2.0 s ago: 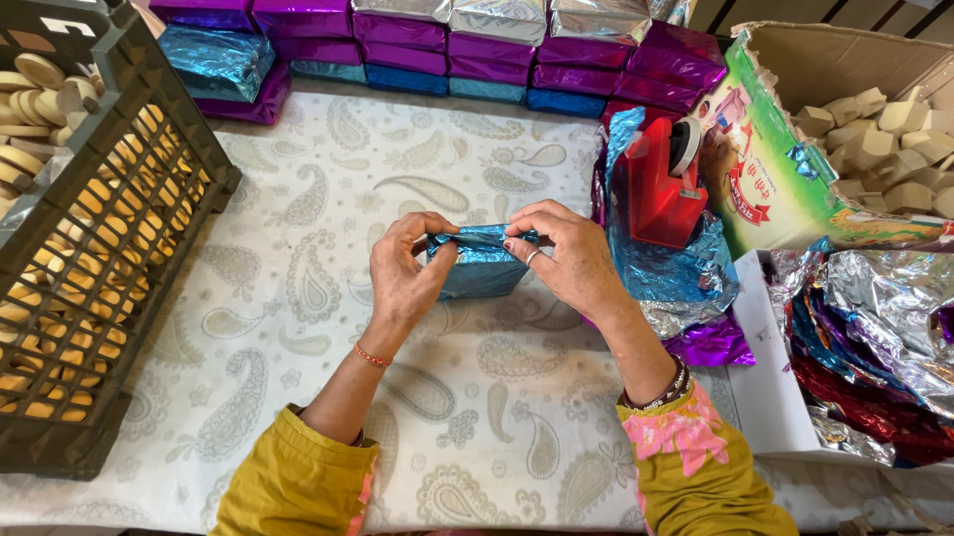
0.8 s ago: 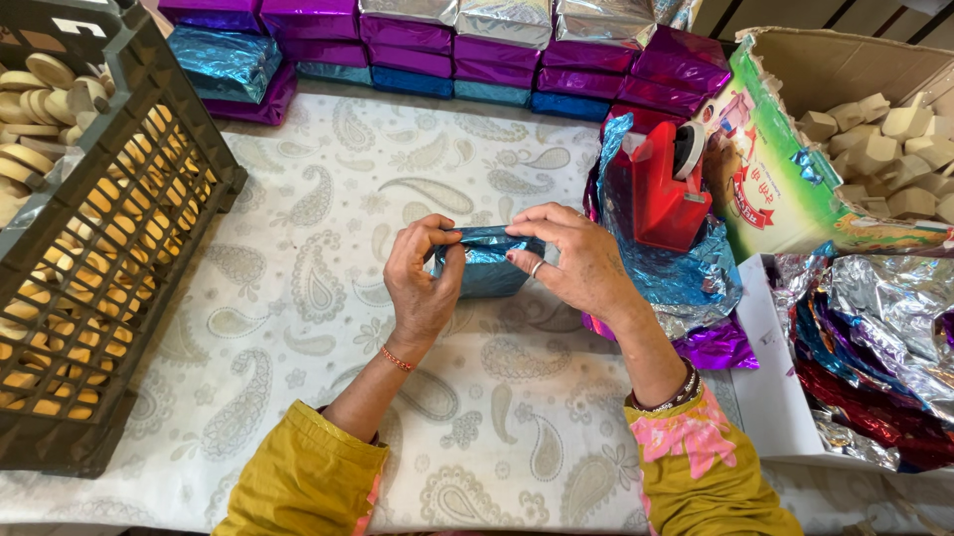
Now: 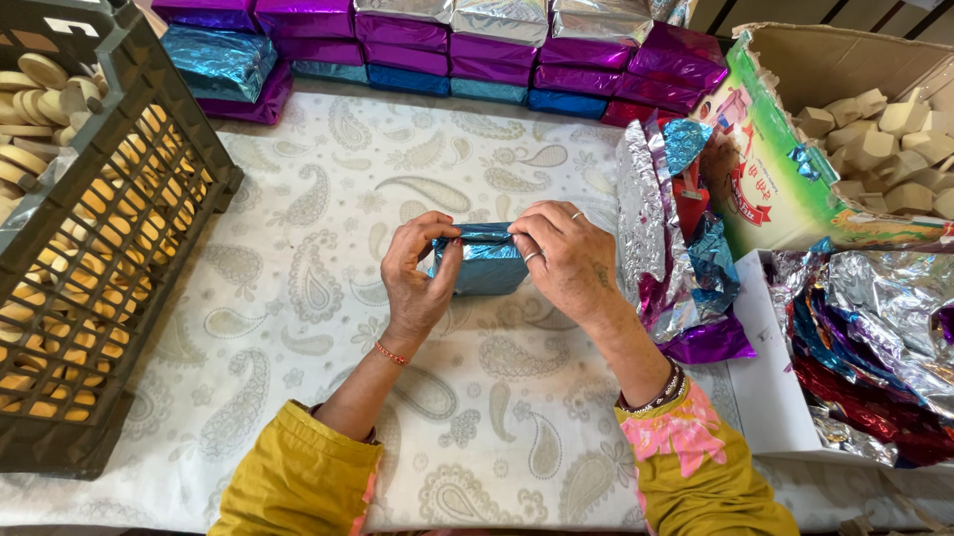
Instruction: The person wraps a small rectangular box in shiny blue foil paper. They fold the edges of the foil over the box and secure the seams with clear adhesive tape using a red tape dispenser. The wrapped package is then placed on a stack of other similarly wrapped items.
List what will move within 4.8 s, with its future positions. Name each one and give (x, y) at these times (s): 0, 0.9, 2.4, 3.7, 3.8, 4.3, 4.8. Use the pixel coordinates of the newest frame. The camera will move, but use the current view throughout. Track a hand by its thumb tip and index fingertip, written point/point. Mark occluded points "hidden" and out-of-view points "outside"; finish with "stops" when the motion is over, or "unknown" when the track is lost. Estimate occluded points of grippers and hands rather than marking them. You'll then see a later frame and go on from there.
small box wrapped in blue foil: (481, 258) (487, 254) (491, 254) (500, 251) (502, 251) (501, 252) (494, 256)
loose bunch of blue, silver and purple foil sheets: (674, 253) (674, 253) (674, 253) (674, 253) (674, 253) (674, 253) (652, 248)
left hand: (454, 243)/(455, 234) (483, 251)/(463, 231) (481, 265)/(477, 244) (484, 261)/(483, 241) (485, 260)/(483, 241) (484, 261)/(483, 243) (479, 263)/(477, 247)
right hand: (517, 238)/(517, 232) (524, 262)/(525, 236) (513, 258)/(504, 234) (579, 214)/(580, 193) (573, 217)/(573, 196) (527, 240)/(528, 230) (659, 189)/(657, 182)

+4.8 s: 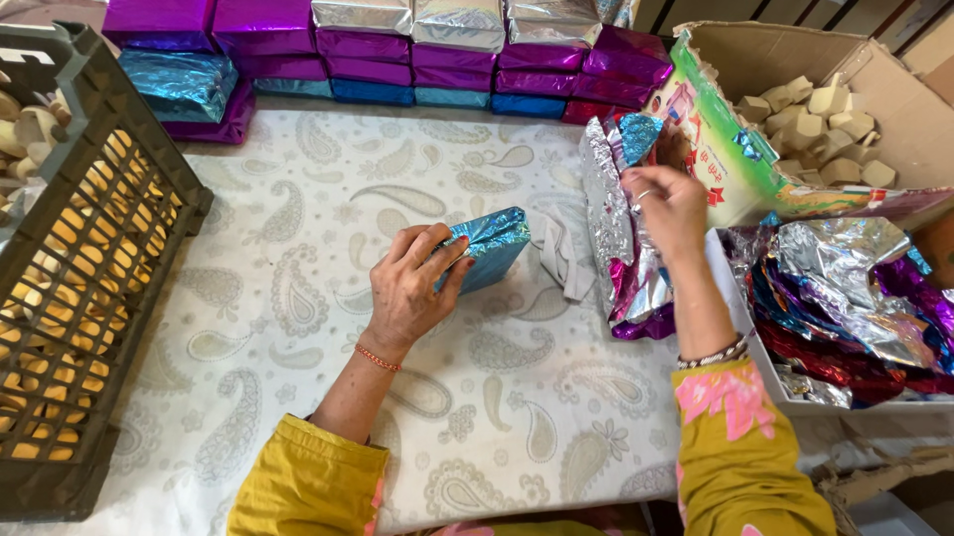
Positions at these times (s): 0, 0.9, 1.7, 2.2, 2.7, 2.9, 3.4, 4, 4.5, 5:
strip of clear adhesive tape: hidden (645, 164) (645, 171) (648, 173) (655, 178) (652, 178) (652, 185) (640, 195) (496, 241) (498, 246)
loose bunch of blue, silver and purple foil sheets: (629, 231) (622, 260) stops
left hand: (467, 258)/(464, 243) (465, 260)/(461, 244) (464, 257)/(459, 243) (464, 259)/(459, 243) (462, 259)/(460, 243) (462, 258)/(460, 243) (465, 258)/(460, 243) (470, 260)/(465, 243) (471, 267)/(467, 250) (478, 275)/(473, 258)
right hand: (628, 177)/(625, 171) (646, 173)/(648, 179) (653, 172)/(653, 171) (653, 187)/(659, 184) (670, 184)/(658, 200) (657, 186)/(651, 197) (651, 194)/(648, 200) (643, 195)/(638, 201) (505, 240)/(506, 251) (503, 248)/(511, 260)

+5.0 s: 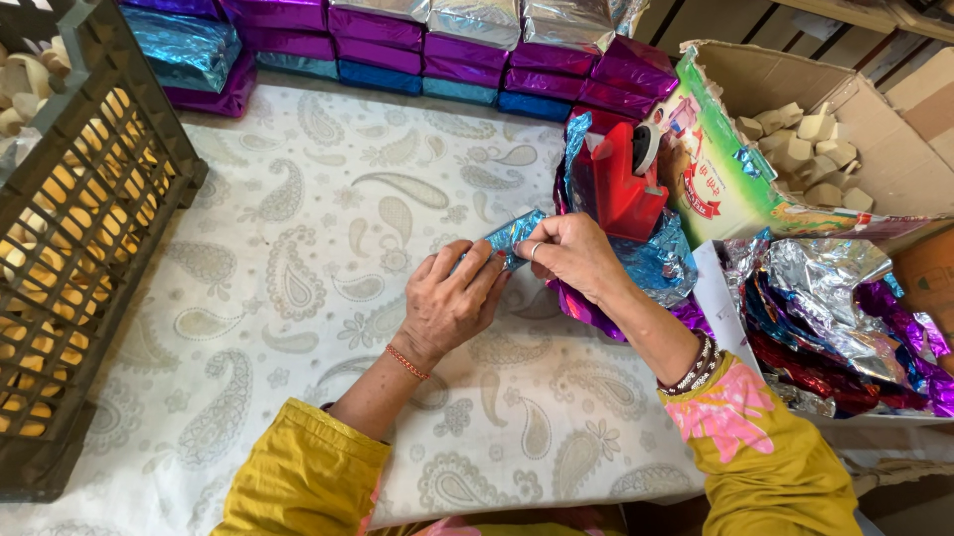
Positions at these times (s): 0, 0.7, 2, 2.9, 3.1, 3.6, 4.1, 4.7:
small box wrapped in blue foil: (504, 246) (506, 244) (486, 247) (492, 241) (500, 235) (499, 237) (499, 231) (477, 211)
left hand: (501, 271)/(498, 254) (499, 268)/(497, 251) (489, 281)/(493, 238) (509, 302)/(525, 259) (499, 270)/(476, 220) (457, 244)/(418, 229) (485, 253)/(468, 246) (460, 234)/(451, 227)
right hand: (520, 246)/(527, 259) (529, 255)/(545, 266) (524, 271)/(521, 267) (541, 248)/(525, 248) (542, 248)/(526, 245) (547, 247)/(531, 238) (550, 245)/(534, 230) (563, 237)/(533, 228)

